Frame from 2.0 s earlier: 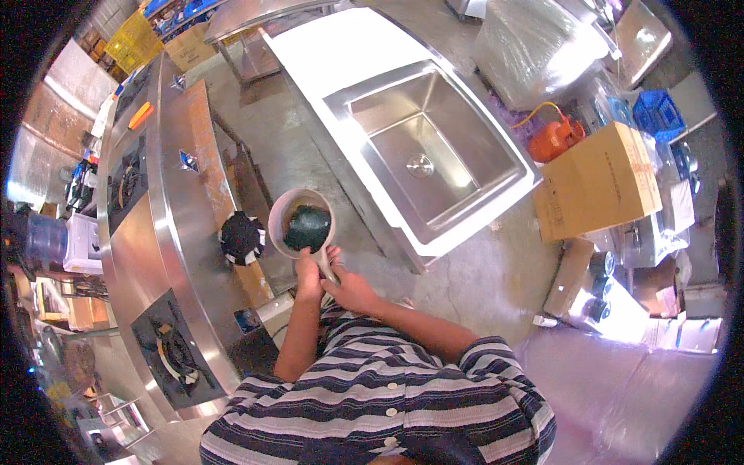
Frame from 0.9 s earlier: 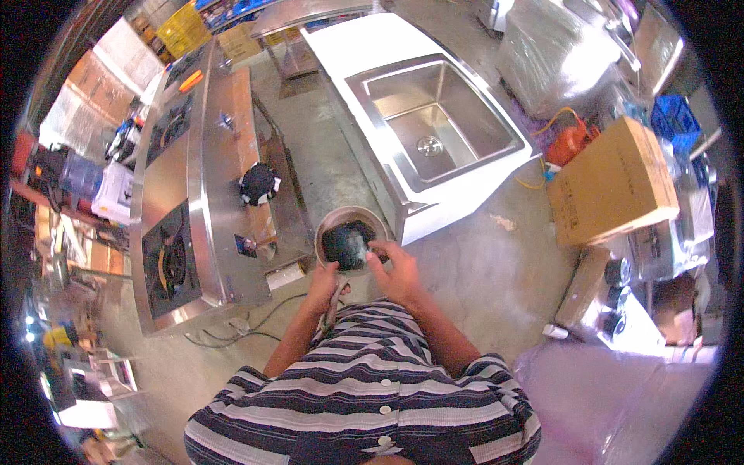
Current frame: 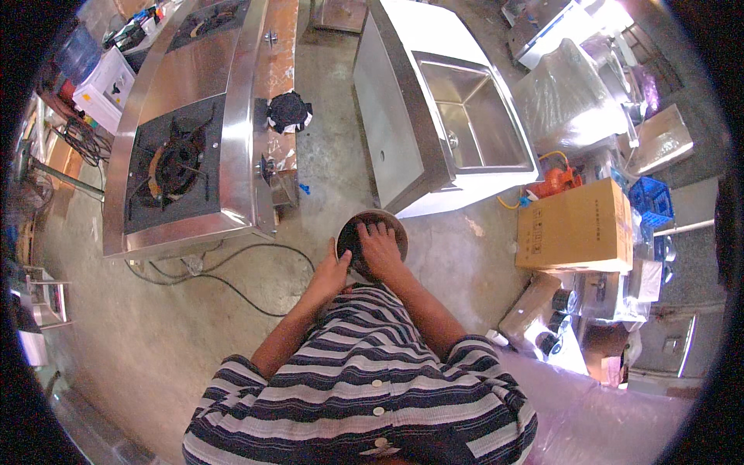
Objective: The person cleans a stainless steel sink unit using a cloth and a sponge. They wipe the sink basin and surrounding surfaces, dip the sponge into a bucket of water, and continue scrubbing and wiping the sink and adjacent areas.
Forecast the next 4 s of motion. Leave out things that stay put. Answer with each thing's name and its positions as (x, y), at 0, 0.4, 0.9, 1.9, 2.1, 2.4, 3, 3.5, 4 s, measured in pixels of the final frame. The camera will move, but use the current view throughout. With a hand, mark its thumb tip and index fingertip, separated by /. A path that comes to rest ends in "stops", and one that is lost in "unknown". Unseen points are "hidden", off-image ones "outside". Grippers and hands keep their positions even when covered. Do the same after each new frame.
pale plastic water dipper with handle: (372, 241) (356, 235) (359, 232) (362, 229) (360, 230) (355, 237) (351, 239) (356, 233) (383, 215)
dark green scouring pad: (353, 242) (343, 238) (349, 234) (353, 222) (347, 226) (344, 230) (340, 231) (351, 231) (394, 216)
left hand: (348, 251)/(332, 238) (333, 246)/(319, 234) (332, 240)/(326, 232) (337, 238)/(332, 227) (336, 239)/(331, 229) (330, 244)/(325, 235) (328, 247)/(321, 241) (335, 240)/(329, 232) (369, 210)/(357, 214)
right hand: (363, 246)/(361, 222) (357, 247)/(358, 226) (354, 237)/(356, 211) (345, 218)/(361, 232) (338, 226)/(355, 228) (334, 232)/(345, 230) (332, 236)/(348, 224) (346, 232)/(358, 220) (398, 212)/(396, 210)

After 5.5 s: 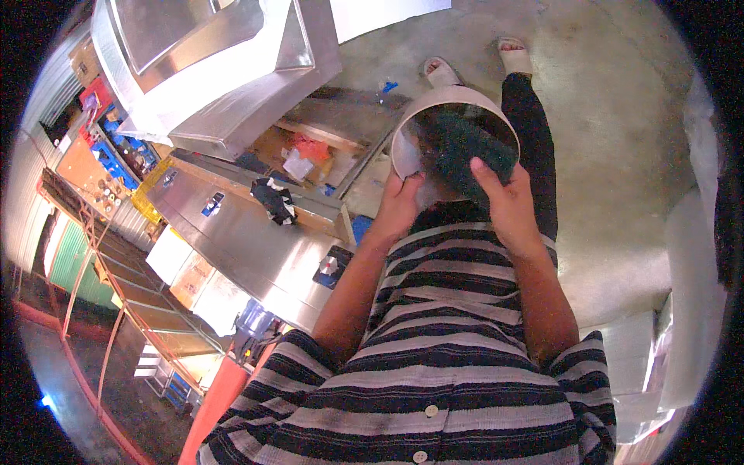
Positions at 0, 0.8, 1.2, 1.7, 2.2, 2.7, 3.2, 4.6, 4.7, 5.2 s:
pale plastic water dipper with handle: (453, 145) (427, 127) (424, 120) (403, 128) (330, 147) (311, 132) (317, 133) (317, 141) stops
dark green scouring pad: (470, 157) (439, 139) (440, 132) (351, 166) (288, 153) (294, 134) (296, 134) (310, 112) (285, 132) (305, 123)
left hand: (422, 172)/(418, 155) (396, 163)/(400, 148) (393, 155)/(396, 141) (370, 167)/(376, 155) (333, 178)/(342, 169) (299, 168)/(307, 156) (305, 171)/(311, 161) (307, 178)/(312, 166) stops
right hand: (472, 161)/(469, 145) (436, 152)/(436, 120) (439, 145)/(438, 111) (362, 197)/(350, 119) (295, 186)/(285, 124) (305, 164)/(296, 87) (324, 163)/(300, 82) (341, 152)/(311, 72) (330, 165)/(281, 92) (337, 157)/(297, 81)

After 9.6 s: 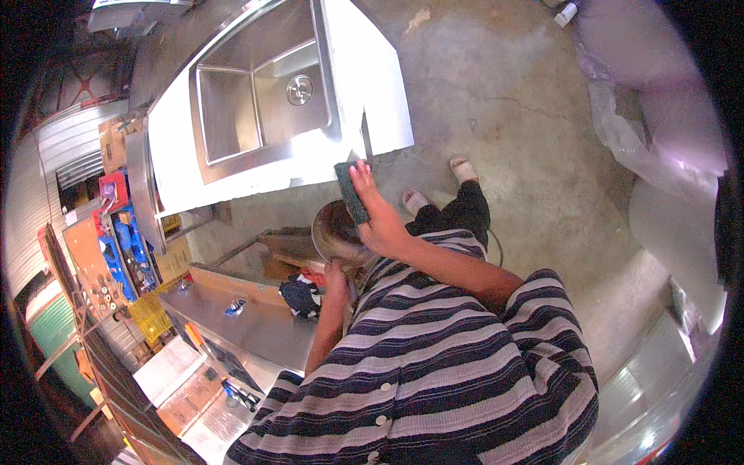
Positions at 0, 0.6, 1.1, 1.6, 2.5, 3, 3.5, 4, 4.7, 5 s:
pale plastic water dipper with handle: (342, 234) (337, 233) (337, 232) (334, 234) (343, 226) (338, 231) (347, 235) (352, 234) (360, 253) (371, 255)
dark green scouring pad: (350, 192) (368, 179) (365, 177) (348, 195) (363, 185) (407, 134) (352, 176) (320, 177) (463, 152) (473, 155)
left hand: (338, 261)/(340, 255) (333, 262)/(336, 255) (335, 260)/(340, 254) (334, 261)/(336, 257) (334, 256)/(340, 251) (335, 260)/(347, 258) (344, 267)/(352, 262) (352, 265)/(355, 259) (363, 278)/(370, 273) (376, 280)/(382, 275)
right hand: (369, 218)/(356, 165) (375, 205)/(370, 156) (375, 209)/(369, 156) (367, 218)/(359, 164) (369, 201)/(365, 157) (408, 148)/(401, 110) (382, 183)/(329, 181) (348, 169)/(301, 179) (467, 159)/(455, 133) (475, 161)/(465, 137)

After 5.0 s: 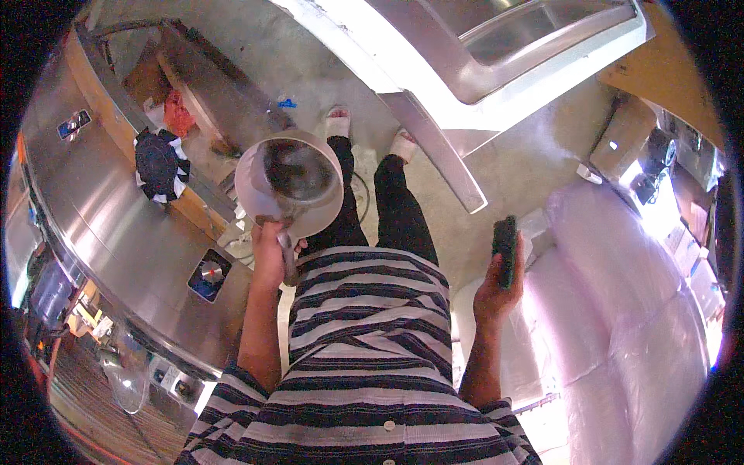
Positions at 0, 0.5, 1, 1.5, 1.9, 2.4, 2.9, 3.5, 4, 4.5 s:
pale plastic water dipper with handle: (289, 183) (297, 187) (298, 193) (304, 198) (296, 194) (300, 194) (301, 188) (292, 183) stops
dark green scouring pad: (505, 250) (530, 251) (470, 224) (439, 177) (453, 196) (419, 156) (471, 223) (447, 187) (394, 118) (488, 209)
left hand: (276, 221)/(282, 215) (283, 223)/(289, 216) (287, 230)/(292, 222) (295, 231)/(306, 227) (289, 230)/(294, 221) (291, 229)/(298, 221) (293, 227)/(303, 217) (281, 226)/(286, 213) (282, 221)/(290, 210) (276, 226)/(283, 215)
right hand: (500, 255)/(518, 233) (520, 252)/(541, 232) (458, 249)/(439, 231) (448, 201)/(410, 170) (456, 224)/(425, 192) (451, 176)/(391, 146) (484, 243)/(444, 217) (447, 213)/(417, 180) (429, 148)/(366, 117) (475, 226)/(495, 195)

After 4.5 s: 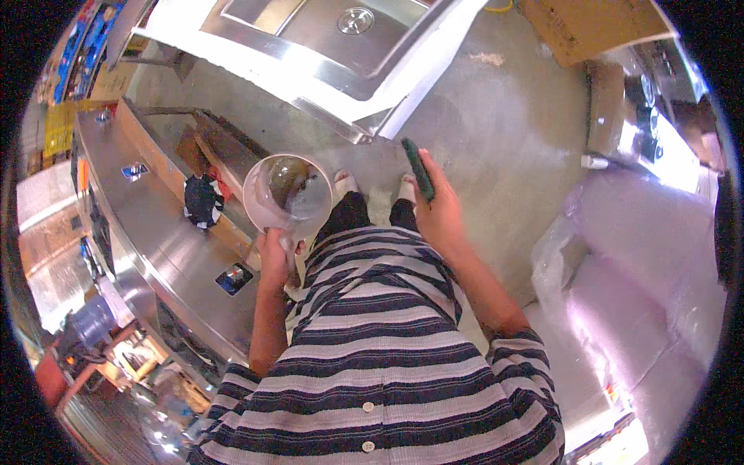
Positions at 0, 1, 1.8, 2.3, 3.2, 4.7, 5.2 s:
pale plastic water dipper with handle: (288, 195) (286, 195) (273, 189) (273, 192) (268, 198) (275, 188) (281, 189)
dark green scouring pad: (417, 169) (365, 148) (353, 140) (357, 140) (391, 118) (382, 118) (397, 145)
left hand: (279, 226)/(286, 223) (269, 228)/(276, 227) (267, 225)/(277, 224) (265, 225)/(276, 226) (262, 231)/(272, 227) (269, 223)/(277, 219) (273, 223)/(286, 223)
right hand: (415, 187)/(415, 154) (353, 167)/(369, 140) (337, 158)/(368, 140) (341, 156)/(369, 140) (387, 142)/(407, 110) (381, 147)/(395, 105) (394, 165)/(407, 134)

